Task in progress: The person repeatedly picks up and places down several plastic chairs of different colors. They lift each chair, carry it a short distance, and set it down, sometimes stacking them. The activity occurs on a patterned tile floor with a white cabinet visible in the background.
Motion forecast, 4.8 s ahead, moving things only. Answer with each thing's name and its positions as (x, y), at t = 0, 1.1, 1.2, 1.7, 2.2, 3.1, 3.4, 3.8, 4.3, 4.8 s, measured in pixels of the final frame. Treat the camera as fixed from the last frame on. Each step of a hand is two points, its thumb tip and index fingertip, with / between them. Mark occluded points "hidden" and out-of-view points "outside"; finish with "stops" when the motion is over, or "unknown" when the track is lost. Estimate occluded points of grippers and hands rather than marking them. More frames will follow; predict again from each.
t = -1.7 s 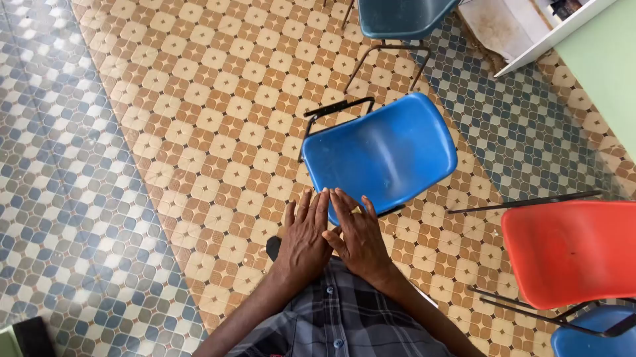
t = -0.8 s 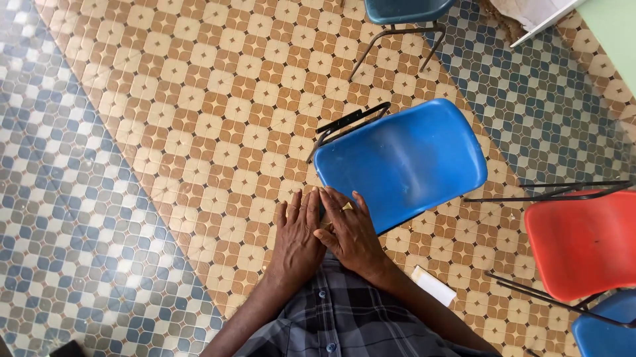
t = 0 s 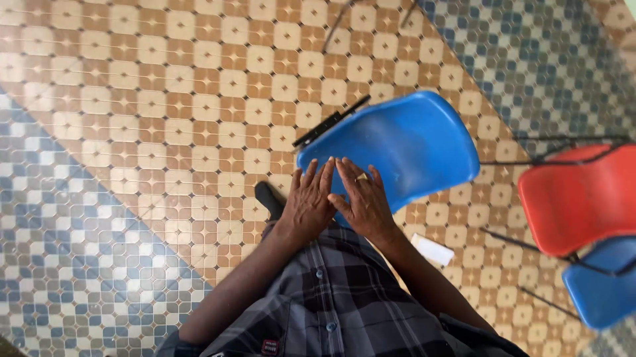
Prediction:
bright blue plastic chair: (390, 152) (390, 152) (390, 162) (346, 179) (334, 184) (218, 193) (146, 224) (88, 275) (57, 296) (31, 325)
left hand: (336, 200)/(330, 163) (386, 163)/(392, 135) (383, 162)/(389, 135) (367, 131)/(373, 101) (325, 153)/(327, 144) (190, 215)/(187, 217) (114, 270)/(102, 271) (55, 327)/(37, 333) (12, 355)/outside outside
right hand: (330, 197)/(341, 161) (426, 118)/(446, 99) (427, 119)/(443, 104) (370, 126)/(373, 113) (347, 155)/(353, 142) (207, 200)/(205, 196) (109, 250)/(98, 251) (18, 312)/(12, 317) outside outside

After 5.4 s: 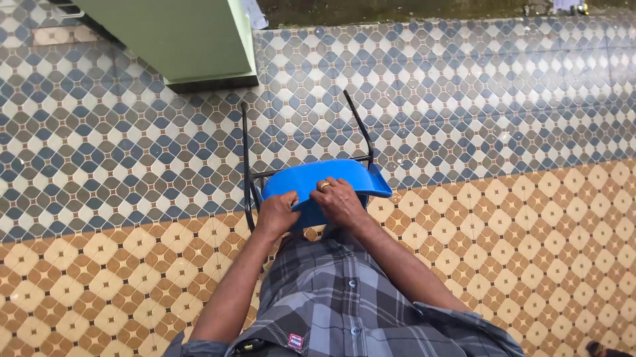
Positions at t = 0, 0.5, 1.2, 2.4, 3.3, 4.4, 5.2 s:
bright blue plastic chair: (318, 192) (318, 165) (313, 118) (285, 79) (289, 88) (280, 92) (280, 92)
left hand: (299, 212)/(292, 204) (285, 165)/(279, 159) (276, 104)/(268, 88) (247, 142)/(230, 136) (241, 145)/(230, 143) (328, 164)/(332, 133) (374, 209)/(410, 186)
right hand: (322, 200)/(316, 198) (305, 156)/(297, 153) (353, 99)/(358, 72) (316, 33)/(314, 9) (331, 123)/(343, 122) (328, 155)/(334, 133) (388, 201)/(417, 195)

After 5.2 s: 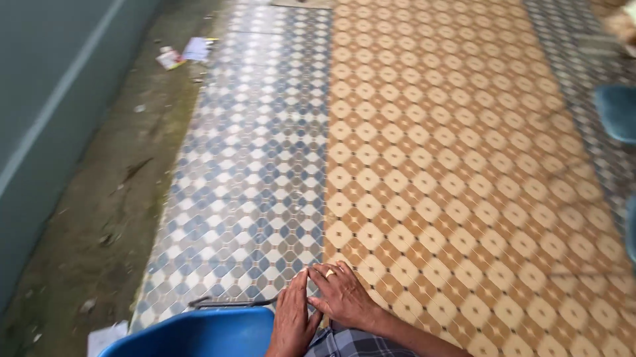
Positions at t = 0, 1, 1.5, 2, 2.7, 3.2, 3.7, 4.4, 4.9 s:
teal plastic chair with chipped backrest: (631, 228) (631, 228) (631, 228) (631, 228) (631, 228) (631, 228) (631, 228) (631, 228) outside
left hand: (320, 307)/(303, 271) (604, 316)/outside outside outside outside outside outside outside outside
right hand: (311, 301)/(312, 268) (610, 298)/(633, 284) outside outside outside outside outside outside outside

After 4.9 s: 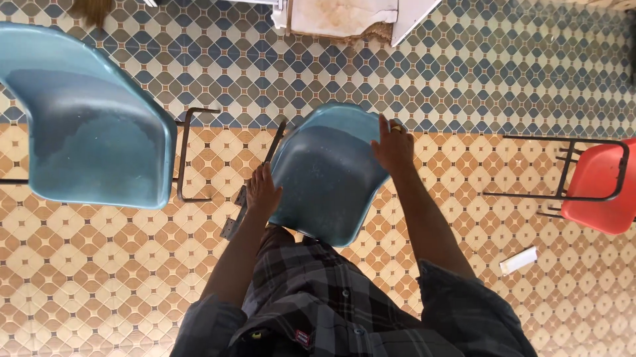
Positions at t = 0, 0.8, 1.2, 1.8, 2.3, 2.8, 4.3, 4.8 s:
teal plastic chair with chipped backrest: (329, 171) (327, 174) (323, 185) (319, 191) (330, 203) (329, 210) (338, 213) (337, 216)
left hand: (280, 187)/(265, 161) (266, 189)/(255, 163) (269, 190)/(254, 166) (262, 181)/(252, 178) (312, 167)/(306, 149) (285, 186)/(278, 178) (282, 204)/(272, 205) (271, 216)/(264, 206)
right hand: (372, 143)/(383, 116) (370, 128)/(379, 116) (364, 138)/(371, 133) (379, 167)/(392, 162) (396, 196)/(407, 193) (398, 210)/(413, 201) (246, 229)/(263, 220) (244, 237)/(259, 228)

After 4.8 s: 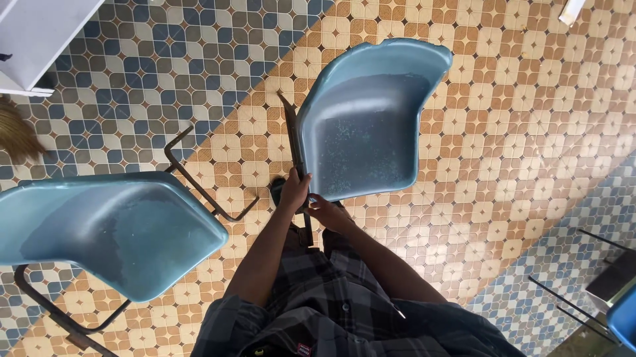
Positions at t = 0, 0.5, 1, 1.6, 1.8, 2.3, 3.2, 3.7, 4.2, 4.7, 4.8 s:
teal plastic chair with chipped backrest: (366, 121) (368, 113) (379, 113) (400, 128) (406, 136) (415, 153) (463, 197) (467, 304) outside outside outside
left hand: (311, 173)/(298, 170) (316, 148)/(297, 130) (334, 79)/(319, 87) (367, 90)/(349, 96) (394, 90)/(376, 89) (402, 112)/(381, 107) (414, 209)/(386, 207) (435, 275)/(414, 270) (489, 329)/(486, 317) (550, 354)/(563, 344) (561, 354)/(577, 342)
right hand: (305, 209)/(310, 191) (435, 94)/(460, 70) (431, 69)/(440, 65) (456, 101)/(467, 104) (465, 106)/(475, 109) (457, 118)/(473, 113) (488, 233)/(503, 243) (496, 332)/(514, 349) outside outside outside

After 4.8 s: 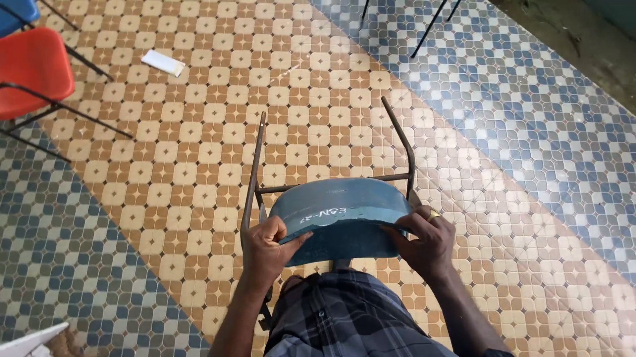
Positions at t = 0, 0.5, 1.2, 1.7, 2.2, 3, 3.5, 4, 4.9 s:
teal plastic chair with chipped backrest: (339, 218) (319, 180) (386, 104) (438, 50) outside outside outside outside outside
left hand: (308, 233)/(278, 242) (295, 178)/(264, 173) (364, 98)/(342, 83) (413, 47)/(392, 29) outside outside outside outside outside
right hand: (386, 228)/(399, 226) (368, 192)/(382, 193) (425, 132)/(437, 133) (473, 78)/(486, 77) (519, 23)/(533, 21) outside outside outside outside

